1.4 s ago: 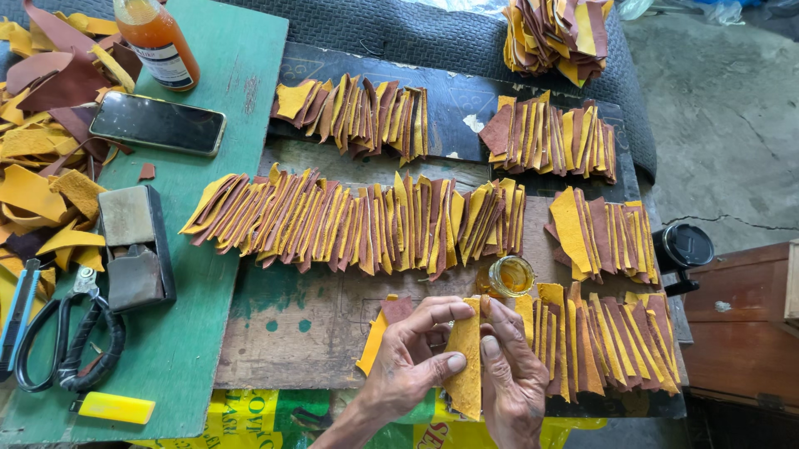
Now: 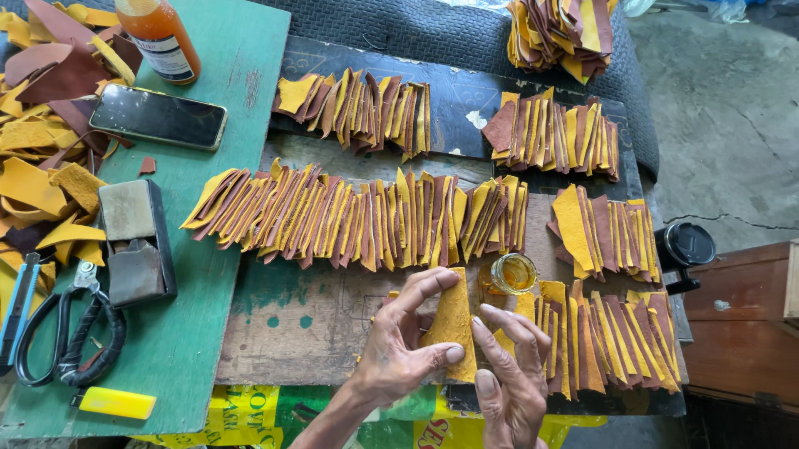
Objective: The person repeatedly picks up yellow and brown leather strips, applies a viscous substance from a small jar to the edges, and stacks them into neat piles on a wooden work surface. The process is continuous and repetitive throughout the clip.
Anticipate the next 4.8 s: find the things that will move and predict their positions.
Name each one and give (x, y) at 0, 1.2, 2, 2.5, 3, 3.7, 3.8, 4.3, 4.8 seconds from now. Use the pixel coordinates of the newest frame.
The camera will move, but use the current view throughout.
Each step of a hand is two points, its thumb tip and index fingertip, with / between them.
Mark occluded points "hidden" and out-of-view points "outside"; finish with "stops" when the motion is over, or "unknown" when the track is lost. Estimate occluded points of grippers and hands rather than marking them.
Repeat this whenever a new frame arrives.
yellow leather strip: (453, 324) (440, 307) (475, 344) (461, 281) (499, 125) (506, 134) (502, 124) stops
left hand: (468, 353)/(457, 278) (454, 328)/(436, 259) (473, 356)/(479, 299) (462, 292)/(446, 245) (492, 127)/(494, 113) (494, 134)/(495, 122) (495, 126)/(496, 113) (371, 235)/(368, 216) (397, 331)/(387, 293)
right hand: (480, 371)/(476, 326) (479, 378)/(475, 341) (505, 342)/(495, 286) (543, 353)/(528, 328) (545, 320)/(526, 304) (542, 318)/(522, 307) (552, 314)/(531, 304) (551, 302)/(509, 279) (554, 299)/(511, 276)

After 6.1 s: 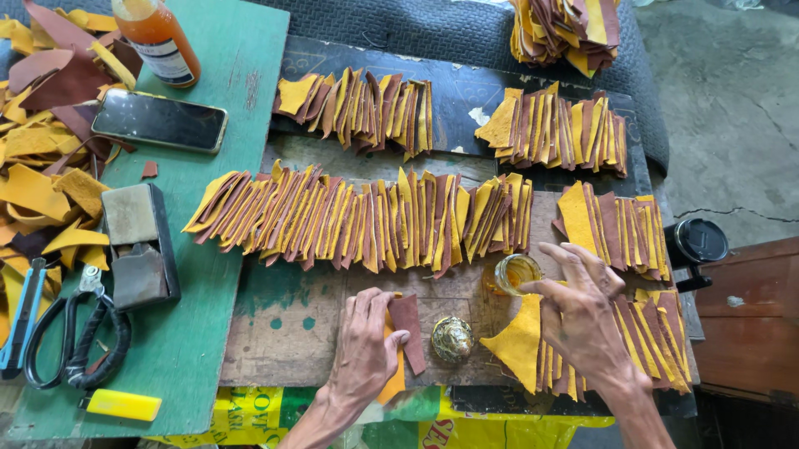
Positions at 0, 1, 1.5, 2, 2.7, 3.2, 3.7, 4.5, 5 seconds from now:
brown leather strip: (408, 329) (420, 333) (406, 336) (430, 339) (429, 326) (433, 346) (428, 343) (438, 357) (458, 372)
left hand: (402, 334)/(391, 294) (416, 342)/(421, 308) (394, 362)/(394, 361) (388, 351)/(380, 319) (401, 351)/(381, 314) (433, 328)/(439, 313) (424, 311)/(428, 310) (419, 341)/(436, 340) (456, 382)/(456, 332)
right hand: (547, 303)/(524, 294) (471, 353)/(492, 306) (464, 361)/(489, 313) (440, 338)/(470, 269) (433, 338)/(468, 266) (500, 341)/(539, 289) (470, 362)/(503, 308) (486, 360)/(491, 319) (490, 359)/(497, 322)

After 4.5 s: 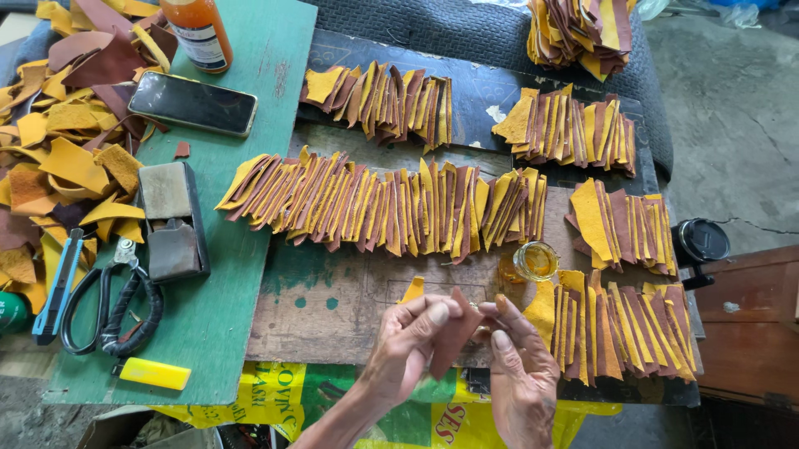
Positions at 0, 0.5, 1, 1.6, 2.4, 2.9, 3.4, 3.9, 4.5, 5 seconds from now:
brown leather strip: (454, 332) (474, 345) (473, 338) (465, 324) (455, 309) (459, 310) (453, 306) (452, 307) (448, 296) (443, 292)
left hand: (437, 316)/(452, 316) (474, 353)/(473, 309) (473, 347)/(471, 303) (464, 334)/(457, 288) (459, 329)/(447, 271) (459, 331)/(451, 275) (454, 324)/(444, 269) (455, 323)/(443, 270) (456, 315)/(436, 261) (445, 310)/(429, 260)
right hand: (499, 337)/(504, 299) (502, 337)/(509, 302) (496, 346)/(502, 311) (489, 352)/(489, 319) (496, 365)/(495, 310) (485, 352)/(479, 308) (485, 354)/(473, 321) (488, 356)/(477, 333) (486, 365)/(483, 320) (501, 369)/(475, 353)

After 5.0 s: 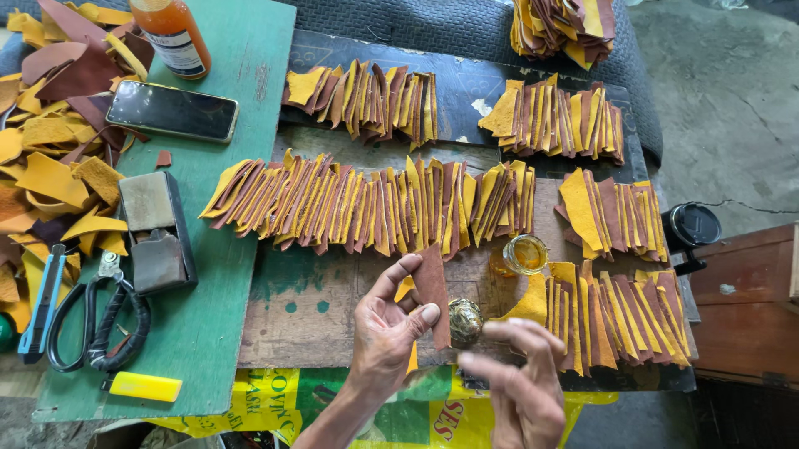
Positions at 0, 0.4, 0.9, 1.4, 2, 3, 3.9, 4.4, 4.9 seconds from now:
brown leather strip: (433, 292) (463, 329) (486, 129) (504, 126) (503, 114) stops
yellow leather strip: (406, 292) (406, 292) (406, 292) (406, 292) (406, 292) (419, 333) (457, 329) (477, 319) (475, 320)
left hand: (435, 310)/(419, 260) (456, 345)/(461, 290) (484, 130)/(483, 106) (501, 118)/(499, 107) (487, 109)/(485, 92) (395, 342)/(409, 322) (454, 326)/(459, 304) (477, 332)/(473, 279) (477, 331)/(472, 278)
right hand: (492, 367)/(465, 352) (488, 316)/(495, 252) (571, 300)/(562, 267) (565, 304)/(558, 276) (561, 291)/(519, 262) (559, 282)/(531, 273) (554, 274)/(545, 266) (496, 321)/(506, 283) (499, 335)/(501, 296)

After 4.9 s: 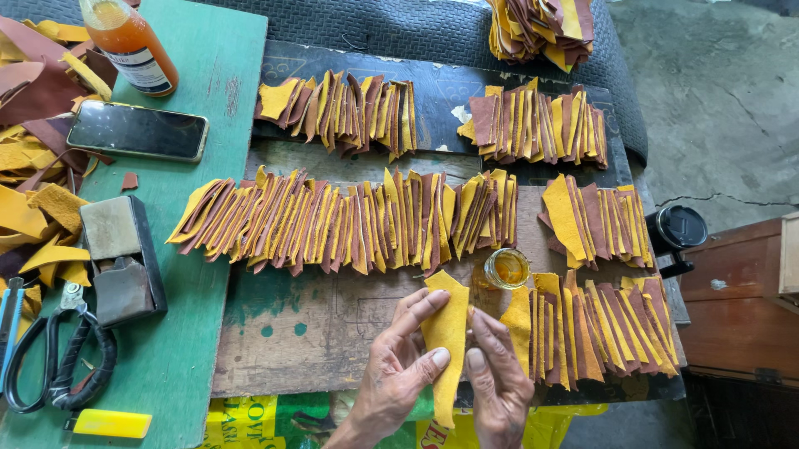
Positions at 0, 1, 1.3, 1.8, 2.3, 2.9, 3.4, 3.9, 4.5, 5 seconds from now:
yellow leather strip: (446, 343) (437, 329) (431, 317) (430, 310) (432, 305) (429, 303) (420, 295) (417, 285) (416, 291) (452, 325)
left hand: (449, 354)/(445, 296) (438, 341)/(431, 284) (441, 338)/(434, 297) (448, 354)/(438, 295) (451, 359)/(434, 284) (444, 361)/(433, 280) (443, 357)/(423, 269) (444, 351)/(419, 263) (432, 352)/(419, 272) (446, 369)/(456, 298)
right hand: (475, 354)/(476, 312) (470, 374)/(463, 342) (480, 366)/(478, 322) (470, 365)/(467, 319) (476, 371)/(465, 326) (474, 379)/(466, 347) (482, 373)/(483, 332) (459, 390)/(455, 337) (478, 397)/(463, 365) (484, 339)/(488, 284)

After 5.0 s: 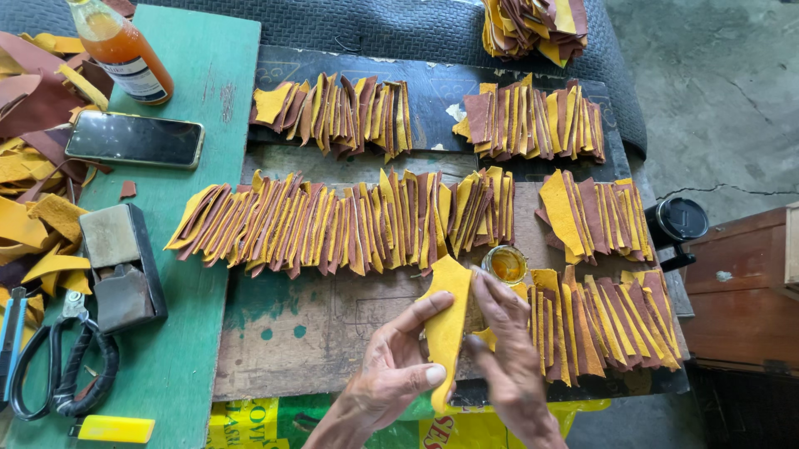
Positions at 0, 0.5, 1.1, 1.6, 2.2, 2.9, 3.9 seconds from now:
yellow leather strip: (446, 327) (460, 119) (472, 126) (464, 112) stops
small glass glue jar: (502, 267) (502, 267) (502, 267) (502, 267) (476, 313) (417, 409) (403, 427)
glue-crusted gold jar lid: (449, 335) (449, 335) (441, 349) (517, 244) (505, 305) (400, 447) outside
left hand: (438, 371)/(450, 300) (464, 142)/(456, 104) (470, 147)/(468, 117) (462, 158)/(464, 126) (491, 339)/(478, 299) (442, 439)/(442, 387) (426, 437)/(394, 387)
right hand: (478, 340)/(481, 285) (487, 355)/(479, 328) (438, 360)/(441, 336) (509, 278)/(512, 221) (478, 332)/(515, 244) (413, 397)/(411, 300) outside/(436, 379)

